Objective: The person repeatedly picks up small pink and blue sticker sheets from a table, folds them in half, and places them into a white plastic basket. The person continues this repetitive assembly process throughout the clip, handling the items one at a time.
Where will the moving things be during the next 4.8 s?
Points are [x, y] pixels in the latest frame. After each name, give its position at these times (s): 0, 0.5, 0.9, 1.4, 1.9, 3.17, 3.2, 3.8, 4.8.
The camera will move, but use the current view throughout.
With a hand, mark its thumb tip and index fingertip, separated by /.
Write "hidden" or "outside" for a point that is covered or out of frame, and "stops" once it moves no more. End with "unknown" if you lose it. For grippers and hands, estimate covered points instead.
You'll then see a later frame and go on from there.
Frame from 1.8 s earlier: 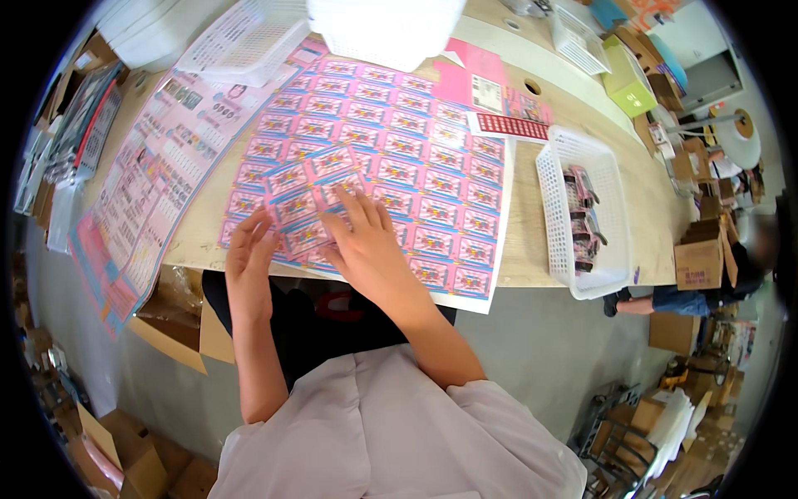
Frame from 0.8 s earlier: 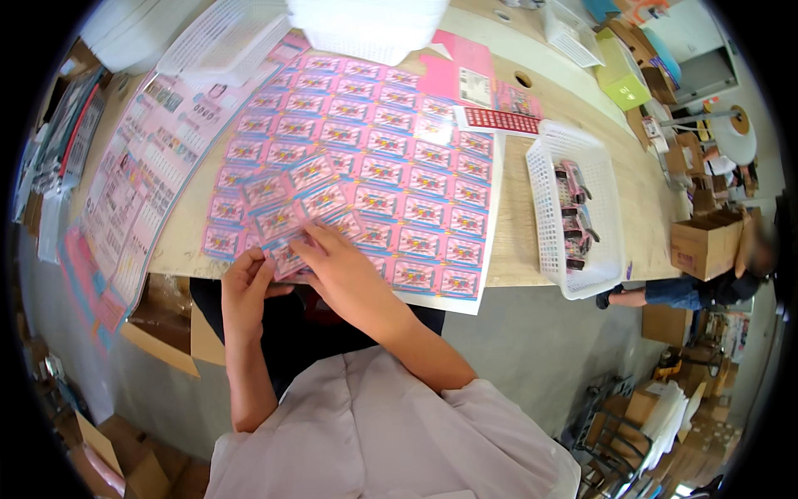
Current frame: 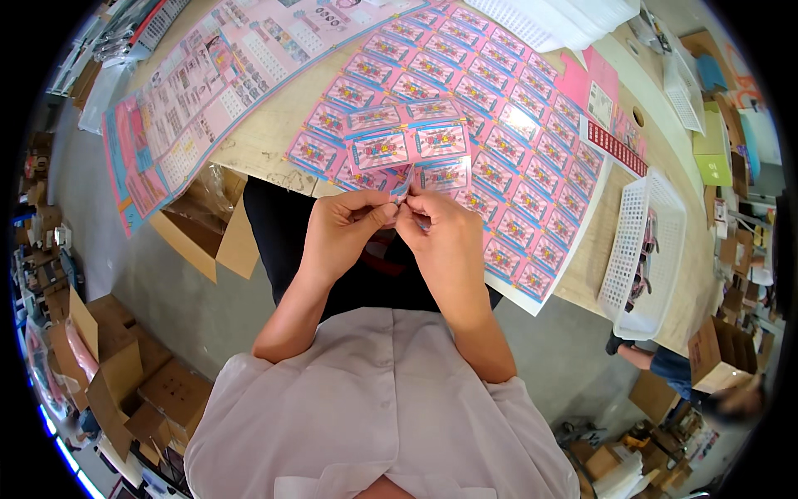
pink and blue peel-open card: [399, 187] [396, 194] [387, 189] [387, 192] [391, 192] [375, 224] [369, 219] [386, 234] [644, 281]
pink and blue peel-open card: [445, 175] [443, 177] [413, 194] stops
left hand: [390, 206]/[395, 200] [382, 205]/[381, 196] [358, 185]/[364, 178] [371, 188]/[369, 172] [380, 187]/[381, 167] [354, 212]/[355, 204] [351, 214]/[351, 205] [374, 229]/[373, 200] [438, 225]/[440, 202]
right hand: [403, 205]/[412, 208] [414, 199]/[423, 200] [439, 187]/[441, 190] [433, 193]/[435, 195] [446, 185]/[434, 164] [420, 175]/[423, 141] [421, 175]/[423, 141] [412, 253]/[423, 207] [656, 292]/[670, 283]

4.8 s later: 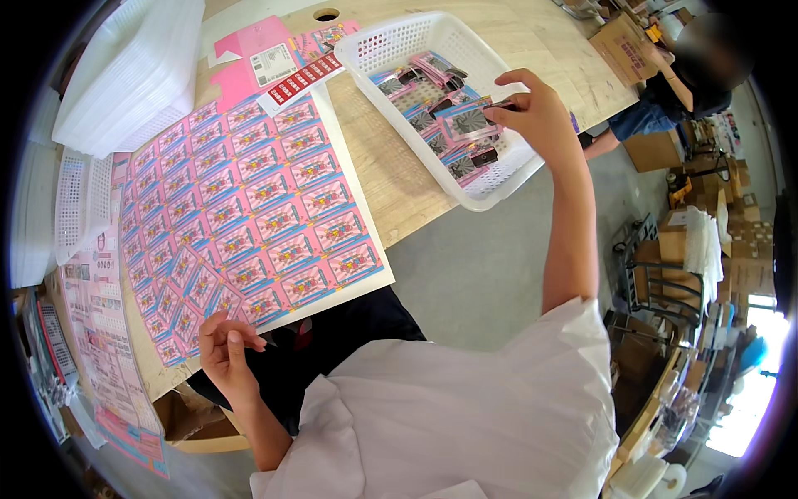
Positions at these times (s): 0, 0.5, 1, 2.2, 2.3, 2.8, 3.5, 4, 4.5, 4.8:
pink and blue peel-open card: [468, 121] [447, 118] [419, 109] hidden hidden hidden hidden hidden hidden hidden
pink and blue peel-open card: [224, 303] [224, 303] [230, 301] [229, 322] [228, 322] [197, 356] [210, 328] [211, 318] [211, 335] [209, 338]
small pink and blue card sheet: [190, 279] [190, 279] [189, 277] [219, 281] [219, 280] [193, 241] [183, 251] stops
left hand: [231, 329]/[223, 310] [207, 334]/[200, 319] [234, 318]/[213, 297] [221, 342]/[202, 323] [214, 340]/[201, 319] [188, 377]/[181, 365] [211, 348]/[206, 340] [216, 348]/[204, 339] [197, 351]/[190, 342] [187, 356]/[181, 342]
right hand: [491, 113]/[498, 86] [453, 137]/[467, 98] [443, 118]/[463, 87] [241, 324]/[222, 296] [242, 322]/[222, 296] [240, 315]/[221, 291] [216, 343]/[207, 323] [226, 334]/[222, 326] [227, 328]/[227, 325] [231, 321]/[228, 319]

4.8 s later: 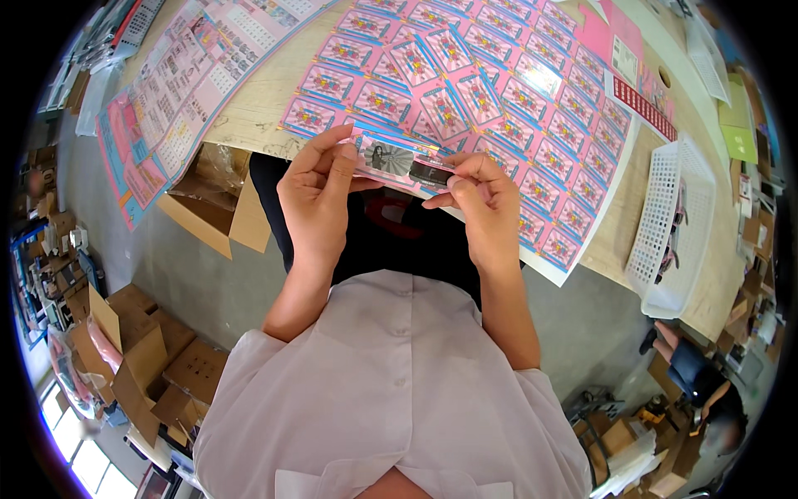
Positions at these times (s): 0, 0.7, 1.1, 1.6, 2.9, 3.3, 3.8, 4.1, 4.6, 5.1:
pink and blue peel-open card: [393, 160] [528, 220] [669, 248] [659, 239] hidden hidden hidden hidden hidden hidden
pink and blue peel-open card: [445, 112] [445, 112] [445, 112] [445, 112] [403, 175] [382, 181] [392, 162] [383, 157] [360, 135] [411, 149]
small pink and blue card sheet: [448, 69] [448, 69] [448, 69] [448, 69] [450, 153] [417, 150] [409, 128] [435, 134] stops
left hand: [350, 147]/[352, 127] [412, 197]/[414, 173] [390, 157]/[398, 148] [378, 159]/[384, 150] [408, 197]/[411, 178] [364, 190]/[344, 166] [380, 156]/[374, 135] [356, 149]/[367, 131] [347, 151]/[344, 127] [399, 176]/[395, 185]
right hand: [447, 176]/[449, 173] [549, 235]/[564, 216] [683, 259]/[688, 252] [647, 244]/[673, 237] [464, 179]/[495, 128] [428, 182]/[421, 137] [403, 205]/[405, 122] [398, 195]/[408, 119] [415, 171]/[430, 111] [412, 173]/[423, 153]

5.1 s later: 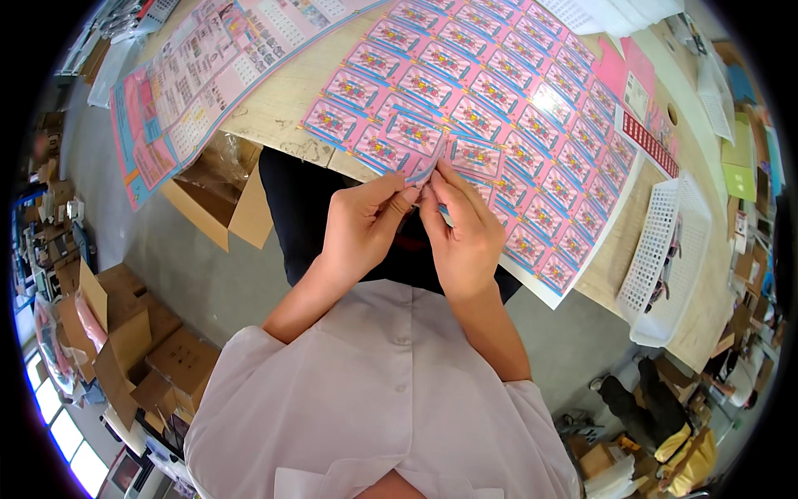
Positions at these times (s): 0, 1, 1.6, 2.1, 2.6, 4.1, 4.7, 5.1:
pink and blue peel-open card: [426, 165] [416, 179] [393, 180] [462, 232] [473, 238] [464, 231] [489, 243] [459, 248]
stack of opened pink cards with black flaps: hidden hidden hidden [679, 235] [679, 235] [696, 208] [527, 207] [507, 198]
left hand: [412, 190]/[406, 198] [397, 177]/[396, 192] [383, 185]/[378, 153] [453, 239]/[448, 220] [481, 246]/[481, 222] [463, 228]/[471, 216] [498, 224]/[499, 222] [467, 217]/[468, 215]
right hand: [425, 189]/[438, 171] [449, 193]/[460, 188] [425, 198]/[450, 174] [503, 256]/[512, 239] [680, 268]/[681, 258] [699, 219]/[699, 215] [534, 219]/[524, 214] [529, 183]/[517, 188]

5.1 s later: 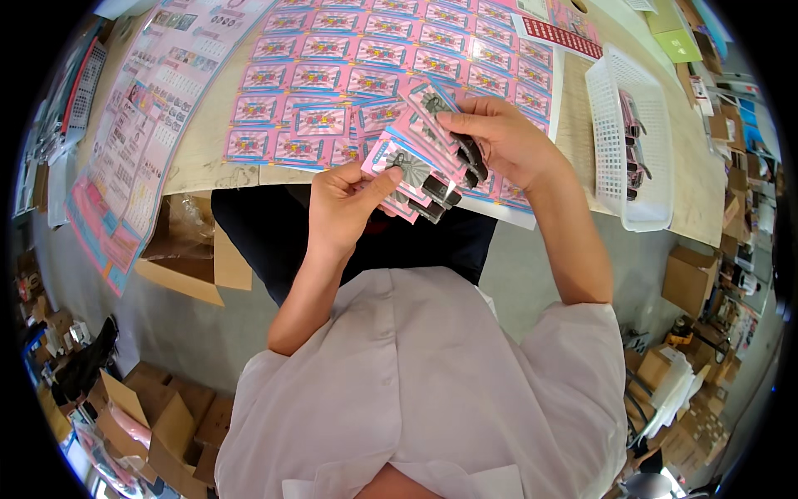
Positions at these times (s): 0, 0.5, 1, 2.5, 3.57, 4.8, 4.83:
stack of opened pink cards with black flaps: [428, 140] [413, 141] [416, 156] [632, 94] [607, 102] [432, 183] [430, 183]
left hand: [395, 173]/[397, 171] [392, 171]/[395, 179] [402, 182]/[403, 167] [397, 193]/[389, 160] [326, 176]/[334, 171] [413, 166]/[427, 119] [406, 162]/[422, 120]
right hand: [436, 114]/[431, 126] [425, 126]/[431, 141] [423, 146]/[428, 157] [638, 95]/[637, 82] [602, 112]/[604, 90] [441, 147]/[434, 124] [439, 144]/[430, 123]

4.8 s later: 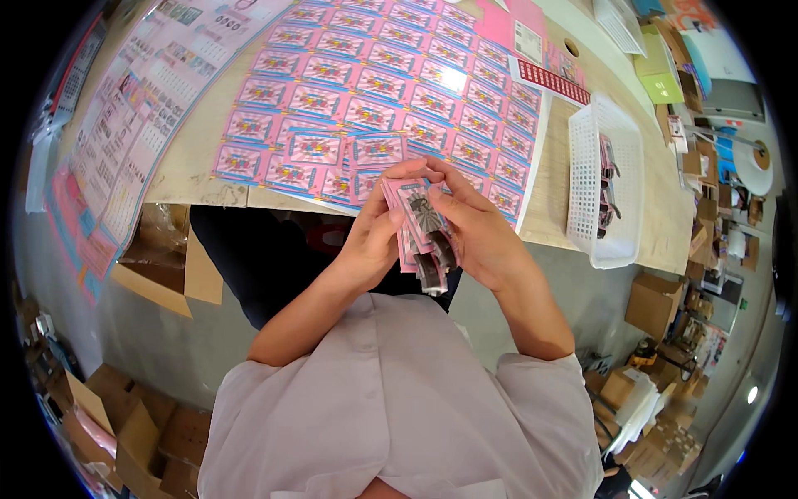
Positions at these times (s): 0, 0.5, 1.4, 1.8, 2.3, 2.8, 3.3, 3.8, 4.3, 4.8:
stack of opened pink cards with black flaps: [419, 222] [379, 187] [393, 187] [403, 197] [415, 220] [417, 234] [424, 240] [633, 147] [586, 138] [605, 147]
left hand: [404, 204]/[418, 160] [331, 164]/[352, 142] [385, 186]/[367, 137] [403, 219]/[375, 149] [426, 268]/[409, 195] [431, 289]/[421, 226] [444, 287]/[440, 228] [394, 223]/[376, 153] [356, 219]/[359, 194] [355, 198]/[356, 159]
right hand: [433, 187]/[423, 161] [444, 241]/[418, 157] [410, 221]/[449, 160] [422, 244]/[448, 182] [432, 259]/[448, 182] [431, 268]/[438, 199] [453, 269]/[459, 209] [632, 163]/[641, 142] [584, 153]/[584, 127] [631, 156]/[644, 132]

